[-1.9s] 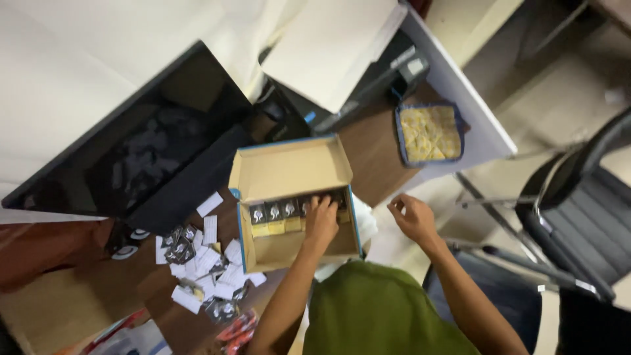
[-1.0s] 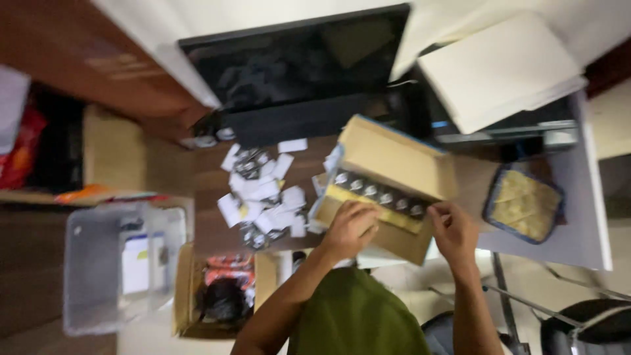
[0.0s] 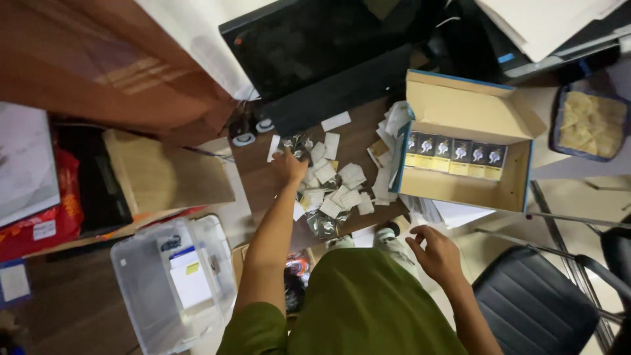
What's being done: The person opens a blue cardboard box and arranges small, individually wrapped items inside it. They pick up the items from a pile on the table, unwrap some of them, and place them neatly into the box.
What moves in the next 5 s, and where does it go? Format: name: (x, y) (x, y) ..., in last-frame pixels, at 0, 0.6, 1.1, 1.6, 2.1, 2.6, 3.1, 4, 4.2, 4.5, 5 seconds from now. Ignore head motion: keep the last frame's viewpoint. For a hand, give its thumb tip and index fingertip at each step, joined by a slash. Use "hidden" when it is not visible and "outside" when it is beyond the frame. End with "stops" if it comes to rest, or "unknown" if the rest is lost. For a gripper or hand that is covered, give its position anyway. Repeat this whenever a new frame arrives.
black packet with yellow label and white back: hidden (307, 150) (315, 158) (357, 166) (368, 175) (381, 180) (390, 180) (399, 179) (401, 175) (395, 178) (377, 178)
small black wrapped packet: hidden hidden hidden (376, 154) (398, 156) (495, 174) (493, 163) (475, 148) stops
left hand: (309, 155)/(291, 144) (305, 159)/(300, 146) (326, 168)/(312, 151) (363, 170)/(354, 144) (369, 164)/(374, 153) (386, 180)/(386, 159) (384, 176)/(390, 158) (404, 173)/(406, 165) (416, 180)/(407, 164) (407, 178)/(397, 161) (388, 178)/(377, 162)
right hand: (410, 240)/(416, 233) (398, 228)/(409, 221) (379, 208)/(384, 197) (371, 160)/(373, 158) (396, 161)/(402, 157) (486, 171)/(495, 171) (485, 164)/(486, 169) (418, 174)/(420, 168) (418, 171)/(420, 166) (430, 164)/(427, 169) (417, 174)/(420, 163)

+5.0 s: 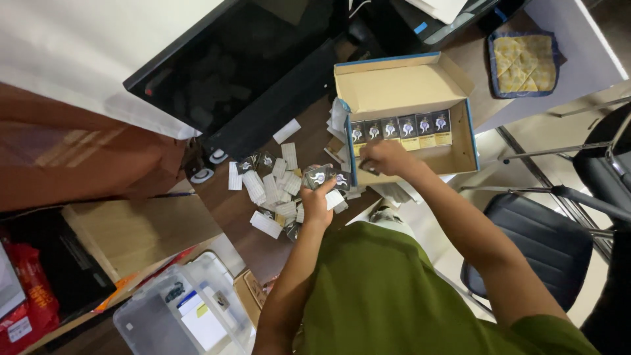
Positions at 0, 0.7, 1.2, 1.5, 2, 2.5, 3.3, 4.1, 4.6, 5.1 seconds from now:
small black wrapped packet: (341, 180) (336, 183) (340, 181) (344, 181) (376, 159) (376, 168) (366, 172) stops
small black wrapped packet: hidden hidden hidden hidden hidden hidden hidden hidden (340, 176) (352, 164)
left hand: (334, 180)/(320, 168) (329, 182)/(316, 170) (332, 182)/(320, 169) (336, 180)/(323, 168) (336, 180)/(325, 169) (334, 181)/(323, 171) (333, 180)/(323, 171) (332, 180)/(322, 171) (340, 178)/(335, 170) (339, 177)/(343, 170)
right hand: (363, 166)/(364, 155) (362, 170)/(361, 165) (365, 170)/(364, 162) (357, 171)/(356, 166) (383, 159)/(383, 157) (382, 165)/(382, 161) (370, 169)/(359, 165) (364, 168)/(359, 167) (350, 171)/(351, 162) (361, 166)/(363, 162)

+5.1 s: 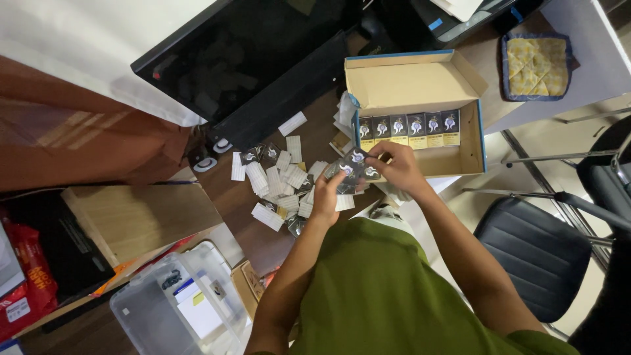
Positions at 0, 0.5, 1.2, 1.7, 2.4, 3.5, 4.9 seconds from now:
black packet with yellow label and white back: (341, 182) (338, 180) (337, 178) (340, 173) (349, 174) (355, 177) (356, 169)
small black wrapped packet: (358, 160) (358, 164) (353, 171) (361, 172) (372, 173) (375, 176) (382, 164)
left hand: (344, 172)/(349, 165) (347, 173)/(347, 168) (349, 175)/(344, 165) (351, 173)/(348, 162) (363, 173)/(360, 162) (366, 177)/(365, 167) (365, 166)/(367, 157)
right hand: (367, 162)/(369, 158) (364, 169)/(367, 168) (359, 174)/(361, 175) (367, 168)/(369, 172) (381, 170)/(381, 175) (383, 174)/(383, 155) (390, 160)/(390, 156)

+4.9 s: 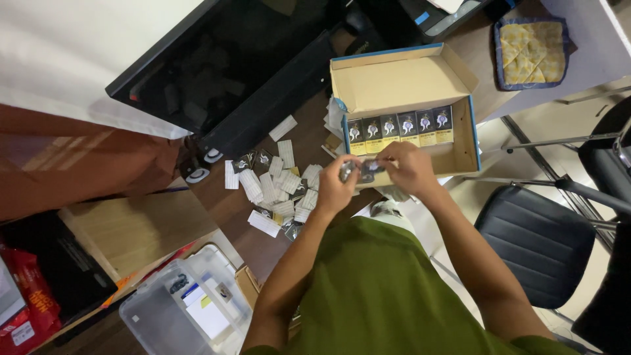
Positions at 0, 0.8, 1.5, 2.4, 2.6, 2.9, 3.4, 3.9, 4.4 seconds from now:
black packet with yellow label and white back: (347, 173) (329, 173) (333, 180) (335, 173) (340, 177) (337, 177) (341, 178) (347, 182) (368, 164)
small black wrapped packet: (373, 167) (362, 169) (361, 176) hidden hidden hidden hidden hidden hidden
small black wrapped packet: hidden hidden (335, 165) (358, 177) (359, 179) (357, 178) (356, 172) (362, 190) (384, 178)
left hand: (356, 169)/(357, 160) (340, 170)/(338, 160) (334, 172)/(335, 151) (349, 174)/(344, 162) (353, 177)/(351, 166) (351, 174)/(349, 165) (358, 179)/(350, 165) (360, 186)/(357, 169) (380, 169)/(379, 154)
right hand: (380, 162)/(380, 159) (361, 167)/(361, 159) (358, 165)/(357, 159) (364, 169)/(363, 163) (365, 169)/(365, 162) (363, 169)/(362, 167) (364, 166)/(366, 171) (368, 178)/(364, 166) (391, 168)/(386, 150)

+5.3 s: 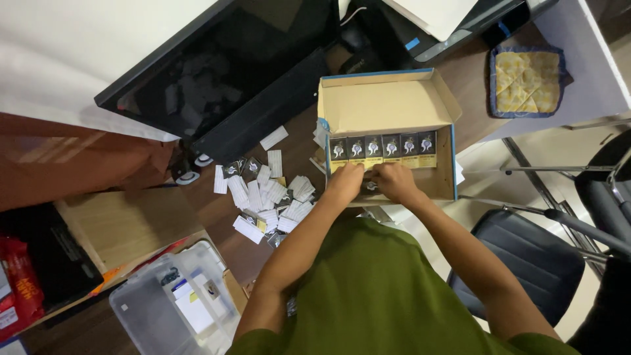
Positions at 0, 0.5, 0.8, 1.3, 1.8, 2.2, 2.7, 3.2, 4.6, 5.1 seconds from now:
black packet with yellow label and white back: hidden hidden (364, 164) (347, 169) (346, 187) (400, 160) (432, 131) (430, 137) (366, 128) (366, 128)
left hand: (356, 178)/(360, 173) (356, 183)/(357, 174) (368, 173)/(368, 154) (362, 172)/(347, 143) (351, 188)/(346, 158) (397, 159)/(397, 135) (432, 137)/(430, 120) (423, 144)/(428, 133) (276, 132)/(278, 130) (284, 139)/(288, 132)
right hand: (373, 176)/(373, 176) (368, 186)/(368, 183) (378, 186)/(380, 175) (355, 189)/(355, 181) (360, 189)/(361, 181) (417, 183)/(419, 179) (466, 166)/(466, 165) (460, 169)/(459, 168) (369, 194)/(379, 178) (319, 200)/(327, 182)

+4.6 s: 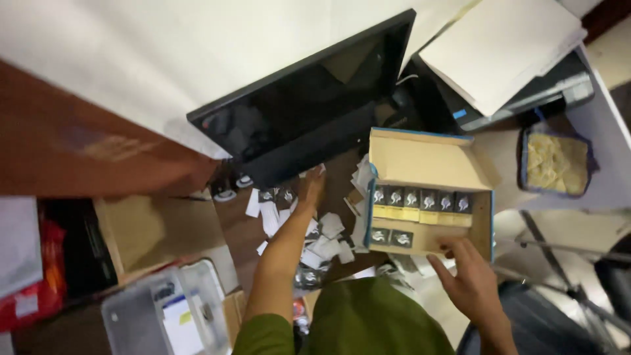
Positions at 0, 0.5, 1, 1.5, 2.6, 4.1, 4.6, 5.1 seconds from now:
white-backed packet with yellow label: (313, 172) (313, 169) (322, 179) (337, 195) (473, 219) hidden hidden hidden
left hand: (322, 173)/(323, 170) (326, 180)/(330, 174) (327, 185)/(328, 185) (328, 214)/(331, 213) (474, 218)/(471, 208) (455, 231)/(455, 216) (309, 237)/(300, 229) (289, 221)/(264, 212)
right hand: (433, 257)/(444, 243) (380, 253)/(389, 238) (367, 247)/(374, 231) (371, 228)/(379, 212) (470, 241)/(469, 242) (471, 235)/(473, 222) (385, 283)/(382, 271) (330, 278)/(331, 270)

